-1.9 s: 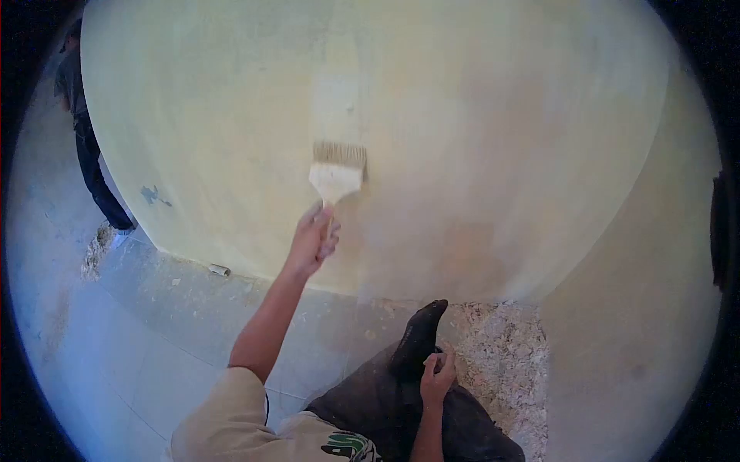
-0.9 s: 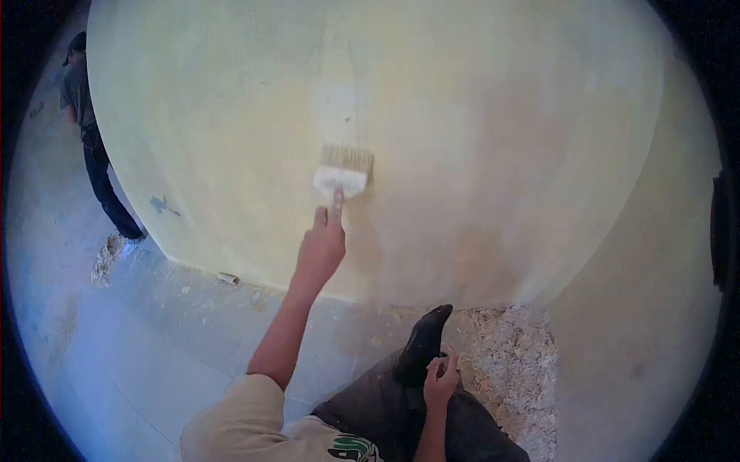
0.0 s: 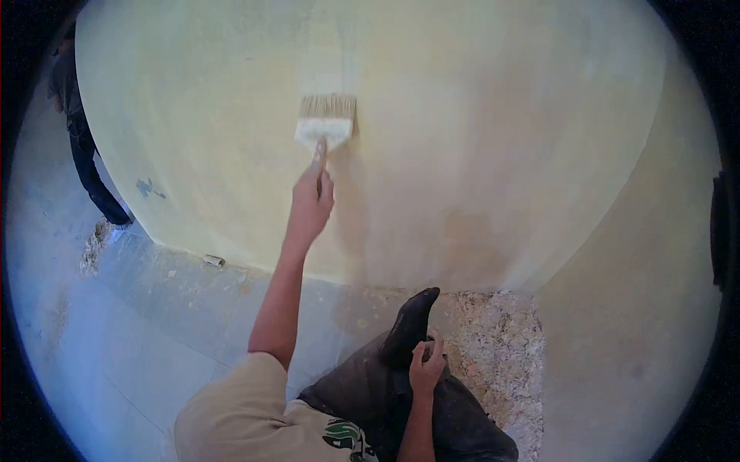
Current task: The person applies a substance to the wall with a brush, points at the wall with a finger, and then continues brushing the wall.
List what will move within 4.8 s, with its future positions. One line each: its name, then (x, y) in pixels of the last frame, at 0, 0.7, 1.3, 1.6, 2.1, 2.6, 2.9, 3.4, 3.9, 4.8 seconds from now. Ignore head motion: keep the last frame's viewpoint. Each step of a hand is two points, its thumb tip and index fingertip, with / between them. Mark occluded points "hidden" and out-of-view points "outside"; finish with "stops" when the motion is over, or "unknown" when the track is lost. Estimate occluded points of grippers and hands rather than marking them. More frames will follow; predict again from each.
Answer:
wide paintbrush with red-tipped handle: (323, 136) (309, 112) (301, 80) (314, 84) (332, 86) (334, 70) (328, 67) (336, 74) (342, 160) (329, 133)
left hand: (325, 173)/(323, 141) (296, 135)/(298, 142) (285, 118)/(288, 100) (296, 122)/(302, 88) (317, 115)/(322, 87) (309, 79)/(315, 68) (312, 67)/(327, 54) (306, 89)/(306, 82) (324, 177)/(324, 167) (312, 133)/(322, 120)
right hand: (422, 342)/(431, 330) (424, 342)/(433, 329) (433, 342)/(444, 329) (441, 339)/(453, 326) (457, 341)/(465, 329) (458, 340)/(466, 330) (459, 339)/(466, 329) (460, 340)/(468, 332) stops

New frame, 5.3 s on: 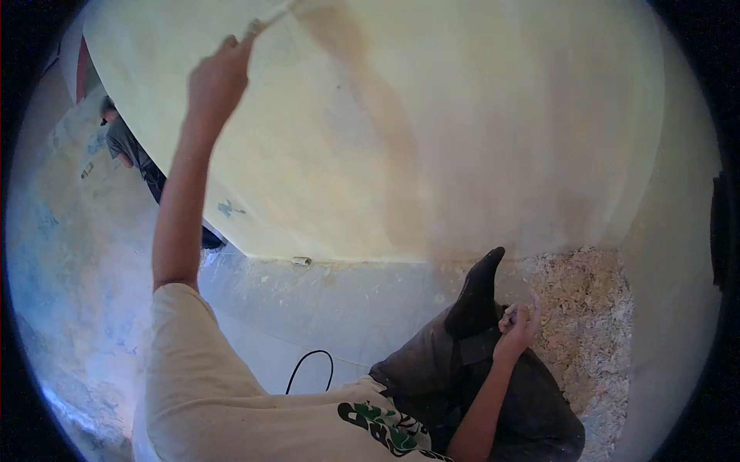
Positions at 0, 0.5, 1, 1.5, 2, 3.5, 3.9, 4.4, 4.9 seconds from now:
wide paintbrush with red-tipped handle: (266, 21) (360, 188) (432, 213) (539, 309) (551, 322) (414, 166) (407, 163) (436, 162) (461, 156)
left hand: (246, 52)/(253, 26) (334, 197)/(352, 179) (409, 234)/(423, 199) (522, 325)/(526, 323) (496, 309)/(504, 300) (479, 319)/(491, 311) (481, 312)/(491, 307) (481, 304)/(487, 291) (486, 307)/(491, 294)
right hand: (525, 303)/(535, 292) (525, 304)/(532, 293) (509, 305)/(526, 291) (515, 308)/(530, 297) (546, 317)/(544, 316) (405, 166)/(415, 166) (400, 165)/(409, 163) (429, 160)/(434, 164) (448, 157)/(459, 153)

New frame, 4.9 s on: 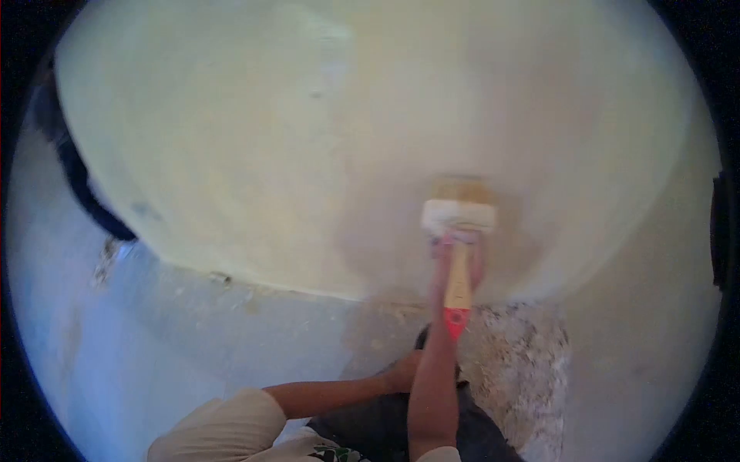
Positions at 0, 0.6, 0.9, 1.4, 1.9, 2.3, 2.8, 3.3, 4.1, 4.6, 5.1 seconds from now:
wide paintbrush with red-tipped handle: (459, 236) (508, 197) (478, 238) (502, 236) (528, 238) (527, 240) (532, 240) (514, 253) (587, 213) (591, 215) (600, 215)
right hand: (443, 235)/(455, 228) (467, 206)/(467, 205) (471, 232)/(473, 233) (497, 226)/(495, 231) (523, 234)/(519, 239) (525, 233)/(523, 237) (526, 237)/(524, 239) (505, 252)/(505, 253) (587, 207)/(582, 213) (588, 210)/(585, 217) (601, 211)/(596, 213)

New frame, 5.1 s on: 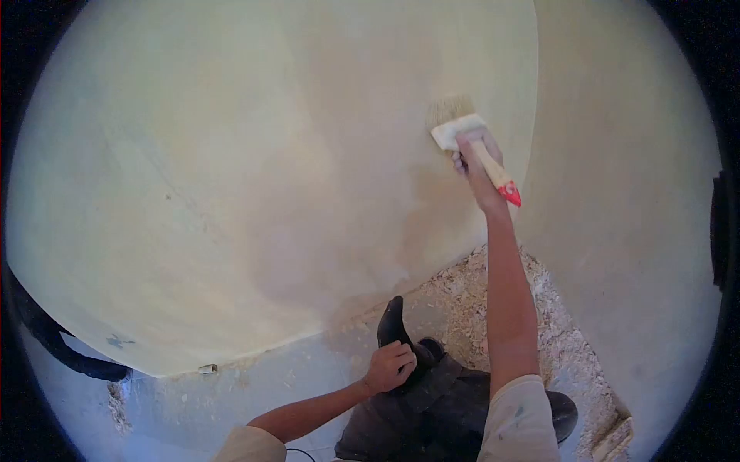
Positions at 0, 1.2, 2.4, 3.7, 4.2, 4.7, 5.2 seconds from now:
wide paintbrush with red-tipped handle: (468, 140) (516, 156) (558, 305) (536, 327) (497, 327) (476, 313) (479, 315)
left hand: (414, 363)/(412, 361) (414, 363)/(413, 364) (422, 363)/(422, 366) (511, 365)/(519, 361) (612, 352)/(640, 329) stops
right hand: (465, 135)/(463, 141) (507, 151)/(509, 158) (551, 305)/(552, 302) (523, 333)/(529, 323) (499, 329)/(497, 319) (481, 302)/(468, 297) (495, 308)/(483, 302)

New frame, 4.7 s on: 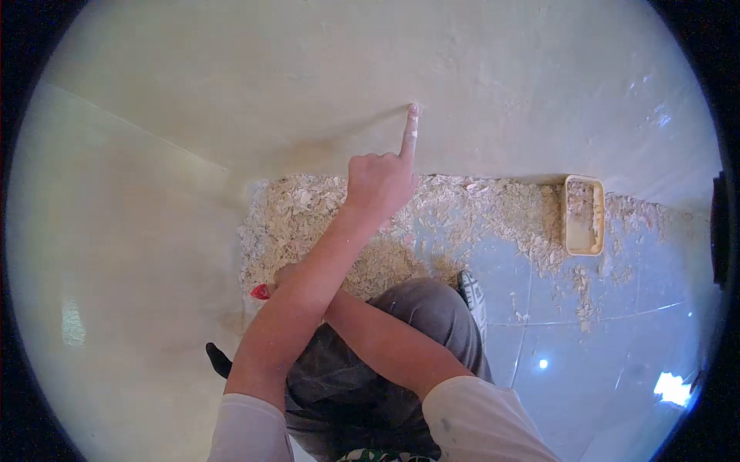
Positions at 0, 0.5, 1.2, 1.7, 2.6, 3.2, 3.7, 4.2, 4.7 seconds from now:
left hand: (404, 171)/(408, 111) (406, 177)/(408, 113) (409, 171)/(406, 109) (408, 169)/(405, 110) (388, 161)/(386, 112) (392, 159)/(395, 108) (395, 161)/(399, 109) stops
right hand: (260, 279)/(247, 289) (276, 267)/(260, 278) (272, 269)/(252, 287) (271, 283)/(255, 293) (262, 265)/(252, 266) (278, 267)/(269, 265) (274, 268)/(267, 262) (269, 269)/(262, 265) (268, 272)/(259, 270)

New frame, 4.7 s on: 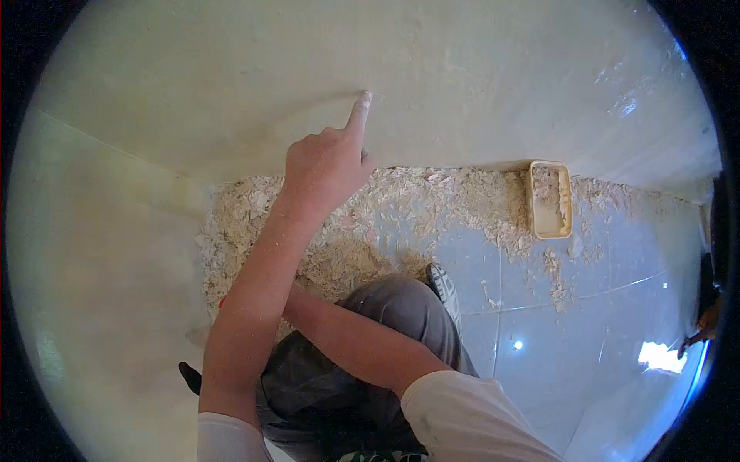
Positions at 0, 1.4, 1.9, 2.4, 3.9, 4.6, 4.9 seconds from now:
left hand: (359, 158)/(358, 101) (358, 163)/(360, 98) (362, 144)/(361, 84) (367, 155)/(364, 96) (370, 154)/(360, 100) (378, 149)/(361, 97) (374, 153)/(361, 104)

